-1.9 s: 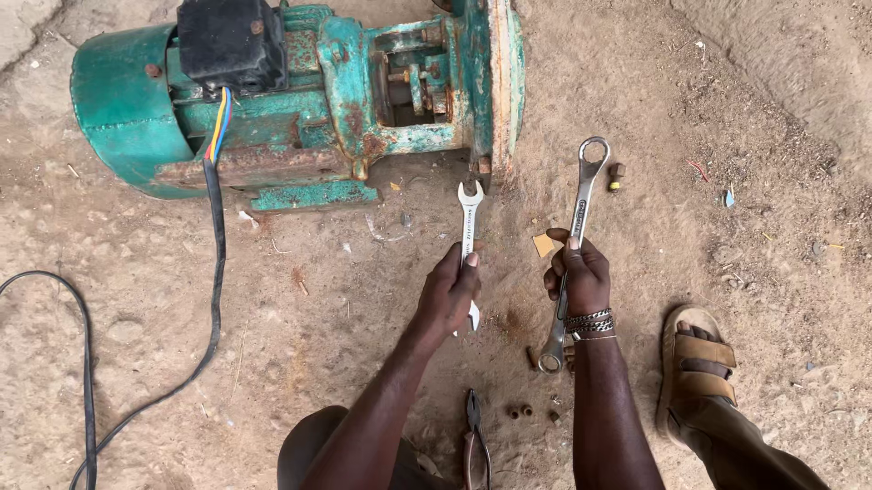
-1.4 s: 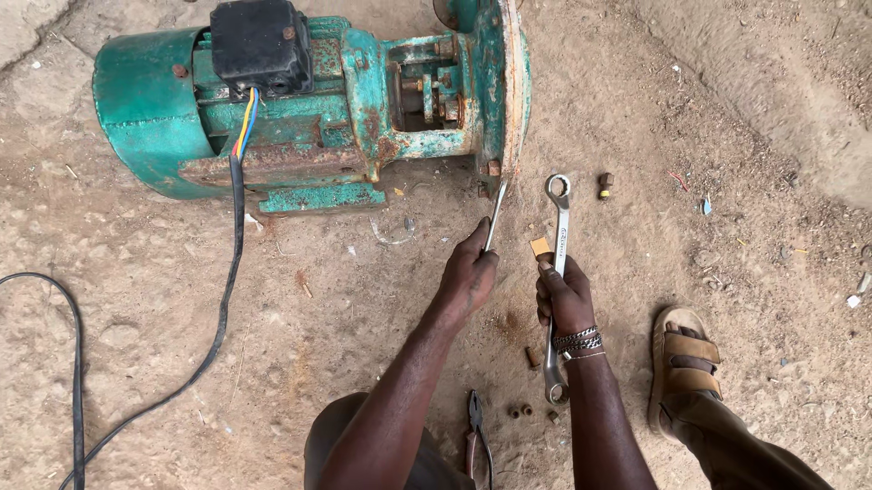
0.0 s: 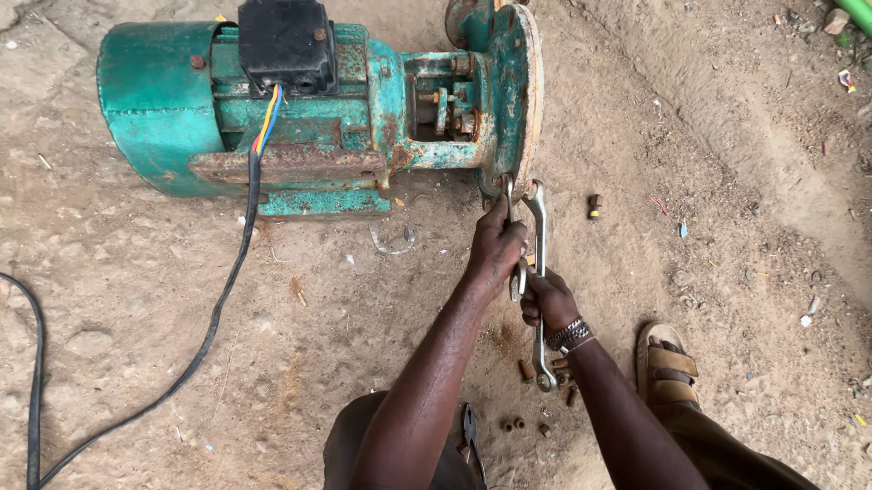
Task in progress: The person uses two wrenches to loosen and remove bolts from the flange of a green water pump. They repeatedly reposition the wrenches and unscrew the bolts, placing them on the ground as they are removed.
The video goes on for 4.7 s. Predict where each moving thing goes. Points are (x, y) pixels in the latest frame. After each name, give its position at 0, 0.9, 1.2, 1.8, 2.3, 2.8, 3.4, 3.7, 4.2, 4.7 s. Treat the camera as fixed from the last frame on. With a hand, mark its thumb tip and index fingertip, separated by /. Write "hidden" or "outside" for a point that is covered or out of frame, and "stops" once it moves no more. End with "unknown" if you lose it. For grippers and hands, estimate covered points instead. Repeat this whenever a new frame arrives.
silver open-end wrench: (514, 238) (526, 240) (514, 248) (513, 243) (506, 235) (500, 226) (502, 210) (506, 212) (502, 218) (497, 221)
long silver offset ring wrench: (541, 283) (593, 285) (575, 299) (546, 292) (543, 282) (550, 274) (541, 264) (542, 265) (540, 261) (518, 230)
rusty bolt with nut: (507, 182) (507, 182) (507, 182) (507, 182) (507, 182) (507, 182) (507, 182) (507, 182) (507, 171) (491, 167)
left hand: (519, 229)/(505, 192) (534, 227)/(517, 201) (522, 233)/(504, 204) (516, 227)/(502, 191) (513, 219)/(517, 195) (520, 210)/(514, 188) (516, 186)/(514, 174) (518, 190)/(523, 184) (510, 197)/(512, 182) (503, 192)/(504, 180)
right hand: (530, 273)/(521, 278) (598, 326)/(600, 280) (575, 332)/(577, 284) (542, 323)/(550, 275) (541, 330)/(546, 280) (544, 318)/(556, 270) (538, 307)/(548, 257) (538, 307)/(551, 256) (515, 300)/(548, 252) (499, 251)/(516, 225)

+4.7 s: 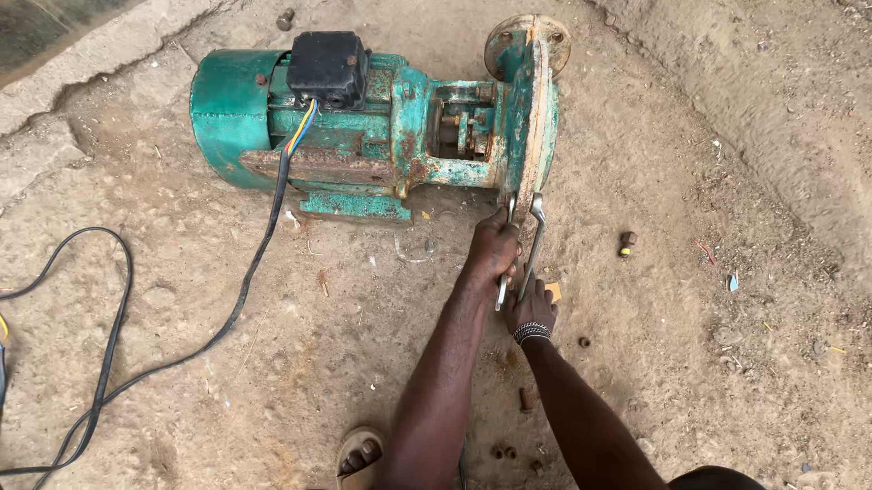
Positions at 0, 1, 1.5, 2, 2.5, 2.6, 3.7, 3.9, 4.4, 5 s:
long silver offset ring wrench: (530, 265) (594, 288) (556, 308) (557, 314) (585, 284) (581, 286) (589, 291) (542, 305) (564, 304) (559, 310)
left hand: (513, 225)/(518, 214) (521, 225)/(520, 204) (519, 236)/(513, 210) (518, 230)/(510, 207) (516, 236)/(510, 201) (515, 235)/(509, 201) (517, 233)/(507, 201) (515, 231)/(511, 210) stops
right hand: (507, 284)/(530, 260) (566, 253)/(556, 249) (537, 279)/(550, 264) (546, 286)/(557, 254) (556, 252)/(565, 261) (549, 258)/(563, 268) (555, 261)/(560, 259) (527, 279)/(544, 235) (547, 278)/(570, 232) (537, 281)/(547, 261)

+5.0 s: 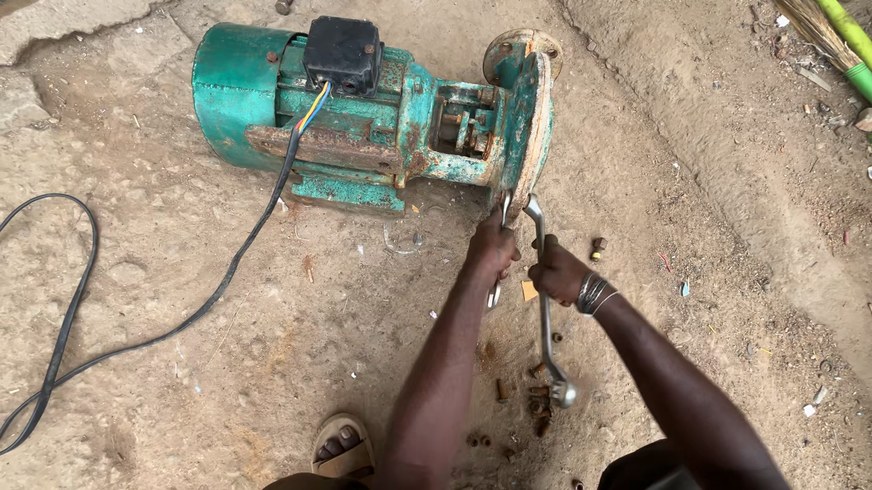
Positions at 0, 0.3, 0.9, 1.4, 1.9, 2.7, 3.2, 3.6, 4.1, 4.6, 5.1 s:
silver open-end wrench: (497, 252) (506, 203) (487, 233) (478, 249) (500, 165) (479, 140) (466, 146) (457, 163) (487, 137) (447, 161) (504, 142)
long silver offset ring wrench: (544, 299) (527, 262) (535, 300) (503, 290) (506, 287) (513, 288) (516, 288) (510, 288) stops
rusty bolt with nut: (505, 199) (508, 194) (502, 199) (502, 199) (498, 197) (491, 195) (486, 194) (492, 196) (489, 195) (480, 194) (495, 199)
left hand: (504, 232)/(497, 206) (509, 185)/(516, 188) (493, 228)/(482, 204) (490, 225)/(481, 199) (489, 137)/(513, 169) (481, 111)/(470, 124) (461, 116)/(440, 105) (440, 135)/(410, 106) (483, 84)/(461, 64) (434, 161)/(391, 129) (507, 136)/(505, 131)
right hand: (526, 271)/(534, 254) (518, 253)/(545, 223) (523, 270)/(536, 229) (503, 270)/(524, 228) (497, 275)/(526, 230) (506, 276)/(531, 233) (510, 276)/(533, 232) (502, 277)/(524, 233) (498, 275)/(517, 249) stops

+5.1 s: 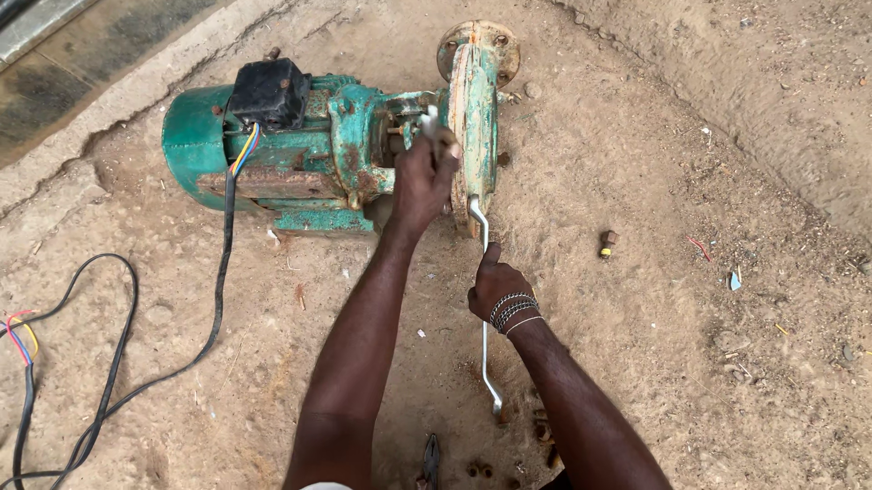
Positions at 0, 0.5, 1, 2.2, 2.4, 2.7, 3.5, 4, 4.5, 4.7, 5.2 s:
silver open-end wrench: (435, 147) (321, 95) (464, 355) (464, 355) (464, 355) (464, 355) (464, 355) (464, 355) (468, 362) (481, 349) (377, 245)
long silver offset ring wrench: (485, 304) (485, 306) (489, 303) (483, 304) (475, 304) (466, 300) (484, 309) (484, 287) (493, 300) (486, 294) (478, 291)
left hand: (442, 139)/(440, 134) (360, 99)/(370, 89) (434, 215)/(430, 203) (445, 183)/(444, 201) (440, 183)/(446, 208) (441, 179)/(444, 202) (450, 189)/(453, 200) (462, 195)/(467, 198) (484, 364)/(470, 341) (474, 370)/(481, 344) (394, 236)/(399, 240)
right hand: (476, 291)/(496, 258) (475, 291)/(496, 258) (481, 286)/(501, 253) (473, 287)/(498, 252) (465, 285)/(493, 245) (460, 281)/(483, 246) (473, 278)/(490, 259) (479, 269)/(500, 238) (489, 290)/(504, 253) (483, 288)/(496, 251) (474, 282)/(487, 249)

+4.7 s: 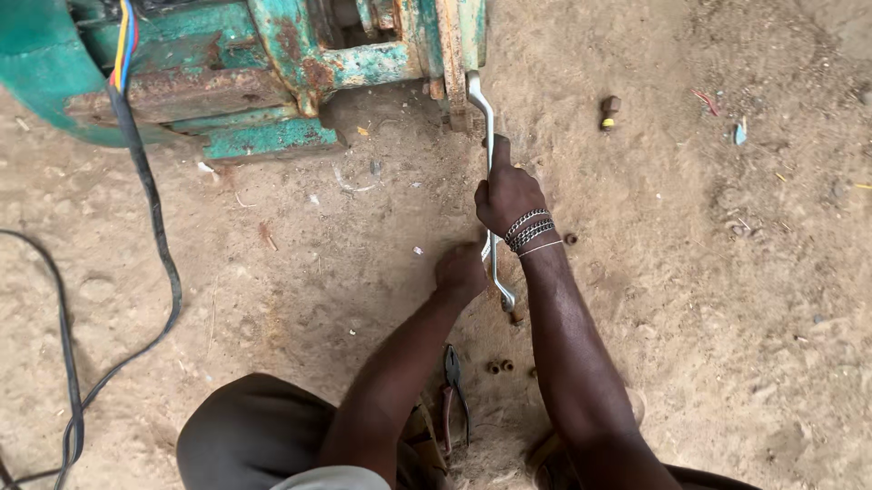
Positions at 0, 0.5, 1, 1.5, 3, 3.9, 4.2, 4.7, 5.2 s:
silver open-end wrench: (485, 250) (369, 153) (431, 159) (374, 9) (433, 171) (420, 167) (437, 175) (369, 82) (315, 30)
long silver offset ring wrench: (490, 191) (478, 189) (468, 190) stops
rusty bolt with nut: (436, 88) (436, 88) (428, 83) (419, 86) (425, 85) (416, 85) (418, 86) (419, 90) (412, 81)
left hand: (479, 272)/(480, 245) (381, 138)/(391, 141) (436, 146)/(431, 132) outside (440, 183)/(434, 184) (416, 164)/(416, 163) (457, 173)/(441, 177) (368, 30)/(388, 43) outside
right hand: (486, 184)/(495, 138) (472, 179)/(482, 137) (462, 183)/(476, 138) (459, 182)/(477, 143) (461, 181)/(481, 136) (455, 182)/(476, 137) stops

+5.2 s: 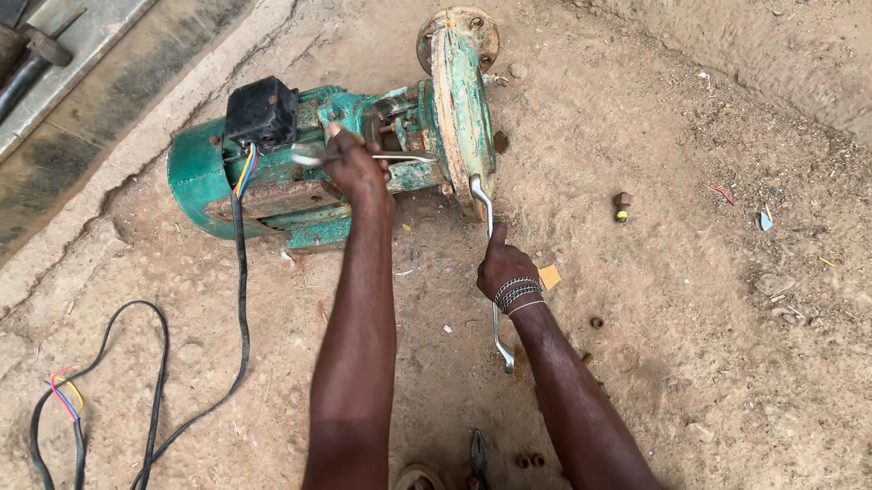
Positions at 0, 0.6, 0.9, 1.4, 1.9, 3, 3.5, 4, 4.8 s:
silver open-end wrench: (365, 157) (449, 256) (453, 255) (401, 142) (358, 171) (446, 256) (407, 141) (372, 174) (439, 251)
rusty bolt with nut: (446, 189) (443, 190) (445, 191) (443, 188) (436, 187) (445, 193) (443, 197) (425, 193) (447, 189)
left hand: (332, 122)/(360, 133) (469, 254)/(463, 250) (474, 251)/(471, 248) (386, 82)/(404, 113) (323, 141)/(345, 149) (459, 268)/(456, 268) (417, 110)/(429, 142) (349, 147)/(365, 154) (453, 259)/(452, 255)

